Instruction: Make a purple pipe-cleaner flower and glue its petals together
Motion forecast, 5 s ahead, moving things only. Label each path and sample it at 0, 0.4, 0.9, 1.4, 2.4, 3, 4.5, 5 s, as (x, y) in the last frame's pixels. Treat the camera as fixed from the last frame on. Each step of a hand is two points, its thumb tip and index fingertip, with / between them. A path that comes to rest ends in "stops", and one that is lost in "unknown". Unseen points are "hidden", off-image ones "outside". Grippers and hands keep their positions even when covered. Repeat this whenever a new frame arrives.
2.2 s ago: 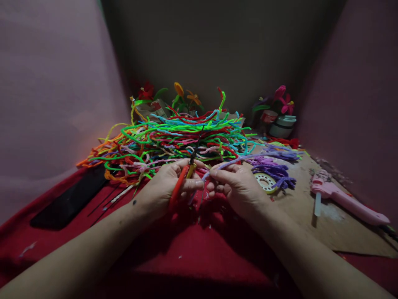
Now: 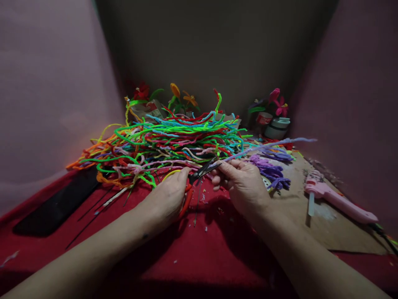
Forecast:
scissors with red and yellow handles: (193, 177) (193, 180) (193, 180) (192, 180) (186, 161) (188, 164) (182, 160) (187, 160)
light purple pipe cleaner: (252, 150) (242, 154) (241, 155) (241, 155) (231, 161) (238, 161) (202, 178) (203, 176)
left hand: (188, 188)/(194, 173) (185, 188)/(192, 171) (185, 189)/(190, 170) (184, 189)/(191, 174) (203, 179)/(202, 166) (204, 186)/(206, 174) (201, 178)/(197, 164) (202, 177)/(202, 169)
right hand: (217, 162)/(216, 168) (217, 165)/(217, 170) (217, 166)/(217, 170) (220, 168)/(218, 171) (207, 174)/(208, 176) (204, 176)/(201, 180) (205, 178)/(208, 174) (206, 173)/(209, 171)

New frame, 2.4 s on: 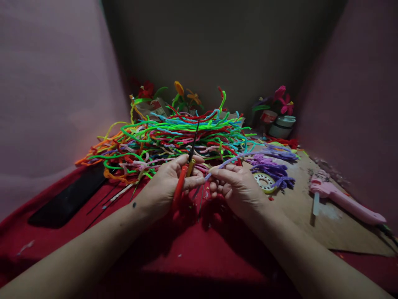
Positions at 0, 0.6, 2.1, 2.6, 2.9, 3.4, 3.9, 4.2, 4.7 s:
scissors with red and yellow handles: (190, 158) (193, 162) (187, 159) (191, 159) (192, 168) (193, 181) (193, 184) (193, 185) (194, 187)
light purple pipe cleaner: (235, 159) (242, 159) (206, 175) (208, 173) (213, 165) (213, 167) (215, 169) (215, 171) (216, 173)
left hand: (208, 176)/(206, 163) (208, 183)/(210, 172) (205, 175)/(201, 161) (207, 174)/(206, 166) unknown
right hand: (212, 171)/(212, 173) (208, 173)/(205, 177) (209, 175)/(212, 171) (211, 170)/(213, 168) (218, 163)/(222, 161) (217, 164)/(221, 161) (220, 168)/(222, 163) (219, 169)/(223, 162) (223, 173)/(223, 167)

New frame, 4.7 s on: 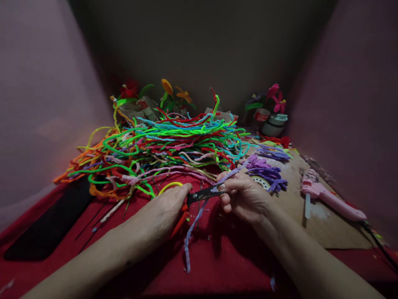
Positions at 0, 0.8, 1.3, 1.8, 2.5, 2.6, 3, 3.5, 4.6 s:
scissors with red and yellow handles: (191, 199) (186, 177) (188, 180) (192, 180) stops
light purple pipe cleaner: (214, 189) (205, 190) (211, 186) (204, 179) (199, 199) (198, 194) (194, 183) (198, 185) (201, 193)
left hand: (186, 206)/(197, 197) (205, 202)/(203, 184) (182, 187)/(191, 167) (180, 175)/(190, 181) (179, 174)/(186, 180) (175, 170)/(181, 172) (165, 165)/(171, 161) (193, 184)/(193, 181) (198, 188)/(196, 191)
right hand: (221, 188)/(220, 181) (208, 190)/(213, 184) (215, 185)/(219, 178) (228, 164)/(224, 168) (219, 174)/(226, 188) (221, 171)/(223, 183) (221, 173)/(218, 170) (213, 182)/(213, 180) (204, 193)/(203, 193)

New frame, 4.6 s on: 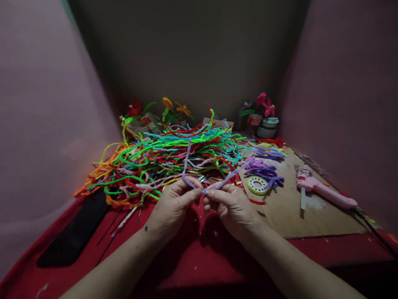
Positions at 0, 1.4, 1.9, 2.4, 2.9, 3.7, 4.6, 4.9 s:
scissors with red and yellow handles: (200, 180) (185, 184) (189, 185) (190, 186) (190, 188) (190, 189) (195, 194) (196, 194)
light purple pipe cleaner: (205, 192) (226, 163) (217, 170) (216, 174) (215, 177) (216, 179) stops
left hand: (202, 188)/(201, 191) (176, 188)/(186, 178) (174, 188)/(183, 178) (175, 190)/(187, 180) (173, 193)/(185, 183) (174, 193)/(184, 184) (185, 200)/(193, 193) (183, 201)/(190, 191)
right hand: (208, 192)/(207, 192) (228, 162)/(227, 164) (222, 168)/(219, 173) (220, 172)/(218, 176) (218, 174)/(220, 180) (218, 176)/(223, 185) (220, 178)/(226, 185) (220, 178)/(224, 183)

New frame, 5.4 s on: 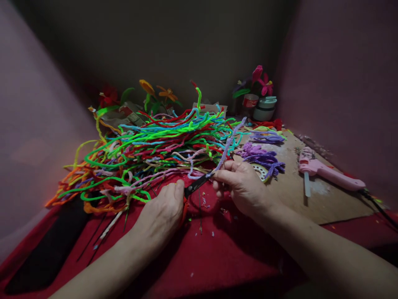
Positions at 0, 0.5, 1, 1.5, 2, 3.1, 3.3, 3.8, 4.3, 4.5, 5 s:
scissors with red and yellow handles: (188, 191) (182, 188) (173, 190) (190, 190) stops
light purple pipe cleaner: (210, 174) (217, 168) (218, 158) (200, 183) (198, 184) (195, 174) (193, 182) (191, 181) (183, 186) (180, 185) (158, 181)
left hand: (175, 198)/(182, 189) (170, 199)/(177, 193) (165, 198)/(166, 197) (185, 179)/(196, 177) (188, 185)/(191, 185) (187, 183)/(185, 168) (190, 182)/(194, 183) (182, 179)/(183, 180) (188, 183)/(189, 189) (187, 182)/(186, 191) (184, 186)/(185, 194)
right hand: (211, 175)/(215, 179) (219, 167)/(220, 172) (224, 157)/(224, 158) (207, 177)/(212, 172) (203, 179)/(207, 174) (213, 166)/(209, 163) (205, 174)/(199, 171) (204, 175)/(201, 180) (201, 183)/(198, 186) (201, 184)/(200, 189) (202, 198)/(194, 198)

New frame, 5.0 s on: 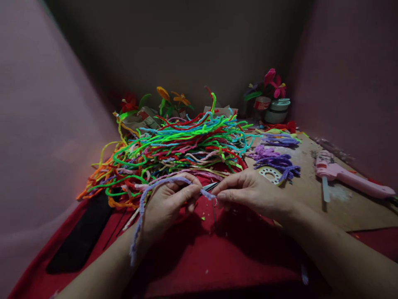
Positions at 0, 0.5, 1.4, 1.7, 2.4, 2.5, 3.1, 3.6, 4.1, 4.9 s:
scissors with red and yellow handles: (203, 189) (203, 189) (190, 183) (200, 183) (204, 188) (204, 189) (203, 189) (204, 191) (202, 191) (203, 194)
light purple pipe cleaner: (177, 179) (172, 174) (252, 113) (266, 134) (277, 151) (277, 151) (275, 152) (272, 159) (267, 159) (260, 158)
left hand: (200, 185)/(201, 192) (204, 182)/(200, 198) (182, 196)/(182, 189) (189, 195)/(199, 177) (192, 199)/(202, 183) (192, 198)/(202, 182) (190, 199)/(201, 186) (191, 200)/(202, 187) (191, 199)/(202, 187) (194, 206)/(202, 193)
right hand: (218, 197)/(210, 197) (211, 202)/(207, 203) (234, 163)/(234, 161) (232, 165)/(234, 166) (224, 175)/(224, 174) (223, 175)/(223, 175) (223, 177)/(220, 176) (222, 179)/(221, 180) (219, 180)/(217, 180) (217, 182)/(218, 183)

